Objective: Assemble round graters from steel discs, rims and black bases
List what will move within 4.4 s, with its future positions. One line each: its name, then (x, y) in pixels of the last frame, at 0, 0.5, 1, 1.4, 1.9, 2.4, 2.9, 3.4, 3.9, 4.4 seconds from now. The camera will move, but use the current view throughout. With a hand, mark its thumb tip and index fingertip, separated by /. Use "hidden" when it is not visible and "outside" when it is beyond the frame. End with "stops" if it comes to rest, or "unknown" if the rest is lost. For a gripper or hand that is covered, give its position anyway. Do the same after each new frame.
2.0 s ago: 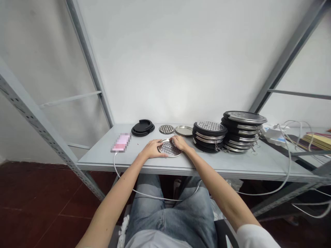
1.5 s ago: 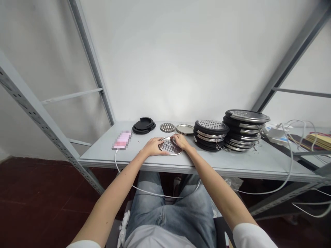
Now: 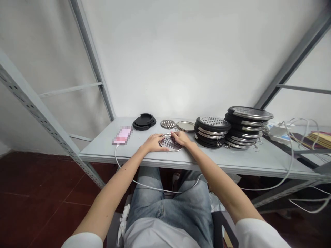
perforated steel disc with raised rim: (171, 143) (170, 143) (170, 142) (170, 142) (170, 142) (170, 137) (169, 136) (169, 136) stops
left hand: (168, 151)/(166, 137) (168, 151)/(166, 137) (168, 151)/(166, 136) (168, 150)/(166, 137) (168, 150)/(166, 137) (166, 142)/(163, 137) (166, 144)/(163, 131) (165, 142)/(162, 132) (158, 138)/(160, 133) (157, 138)/(159, 135)
right hand: (171, 132)/(171, 139) (169, 132)/(172, 140) (173, 131)/(171, 136) (173, 131)/(171, 136) (177, 128)/(173, 134) (182, 128)/(178, 130) (179, 132)/(177, 131) stops

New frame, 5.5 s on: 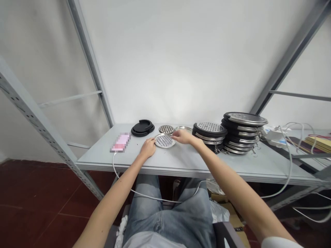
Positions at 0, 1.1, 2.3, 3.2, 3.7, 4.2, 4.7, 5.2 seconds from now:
right hand: (171, 138)/(171, 139) (195, 117)/(200, 120) unknown

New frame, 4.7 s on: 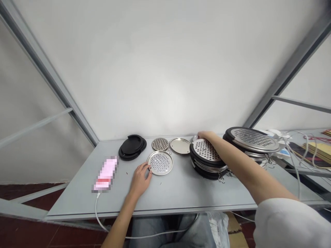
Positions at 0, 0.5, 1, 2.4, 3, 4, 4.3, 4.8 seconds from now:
perforated steel grater disc: (195, 139) (194, 139) (189, 119) (164, 166) (167, 167) (153, 166) (155, 166) (159, 167)
left hand: (149, 171)/(151, 166) (149, 170)/(151, 166) (149, 169)/(150, 167) (165, 186)/(146, 157) (169, 193)/(151, 161) (164, 180)/(138, 159) (164, 180)/(142, 158) (165, 185)/(149, 159)
right hand: (201, 142)/(199, 142) (200, 141)/(198, 141) (192, 116)/(190, 116) (169, 160)/(162, 161) (170, 163)/(162, 162) (174, 158)/(177, 159) (176, 158)/(174, 158) (166, 168)/(167, 154)

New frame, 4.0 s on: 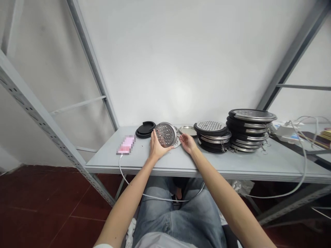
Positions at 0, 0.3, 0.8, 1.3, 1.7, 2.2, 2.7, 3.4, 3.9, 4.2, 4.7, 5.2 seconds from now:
perforated steel disc with raised rim: (175, 141) (175, 141) hidden hidden hidden hidden hidden hidden hidden hidden hidden (168, 142)
perforated steel grater disc: (165, 135) (166, 136) (170, 138) (169, 140) (169, 141) (170, 142) (170, 143) (171, 144) (170, 143) (170, 143) (169, 143) (168, 139)
left hand: (173, 147)/(154, 128) (173, 148)/(156, 129) (174, 153)/(162, 132) (173, 151)/(161, 132) (173, 151)/(162, 133) (174, 152)/(164, 136) (174, 152)/(165, 137) (175, 154)/(167, 138) (174, 152)/(165, 138) (174, 152)/(165, 138) (174, 153)/(164, 139) (167, 142)/(163, 139)
right hand: (182, 133)/(185, 133) (184, 132)/(182, 133) (176, 138)/(177, 129) (177, 136)/(176, 133) (178, 136)/(176, 133) (176, 140)/(176, 137) (177, 140)/(176, 139) (177, 140)/(177, 137) (176, 141)/(176, 137) (176, 141)/(175, 137) (175, 141)/(175, 138) (179, 142)/(173, 136)

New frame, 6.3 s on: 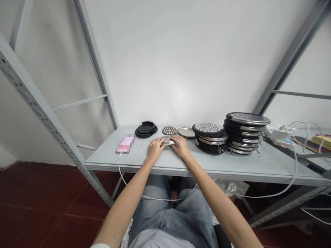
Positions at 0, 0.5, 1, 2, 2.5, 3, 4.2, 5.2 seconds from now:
left hand: (166, 145)/(166, 139) (164, 142)/(166, 138) (165, 143)/(163, 133) (166, 146)/(167, 137) stops
right hand: (172, 144)/(169, 139) (174, 140)/(177, 131) (175, 139)/(178, 134) (174, 143)/(174, 141) (175, 142)/(175, 135) (175, 142)/(174, 139) (173, 143)/(173, 138) (177, 141)/(177, 136)

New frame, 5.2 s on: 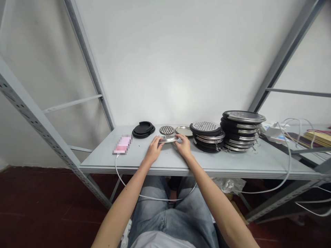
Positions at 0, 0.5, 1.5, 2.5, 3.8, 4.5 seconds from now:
left hand: (163, 143)/(164, 138) (165, 145)/(166, 140) (166, 147)/(167, 140) (163, 146)/(161, 139) (165, 150)/(164, 144) (152, 134)/(150, 129)
right hand: (175, 140)/(174, 136) (173, 142)/(172, 136) (173, 143)/(174, 142) (173, 143)/(173, 140) (175, 143)/(171, 144) (176, 142)/(173, 142)

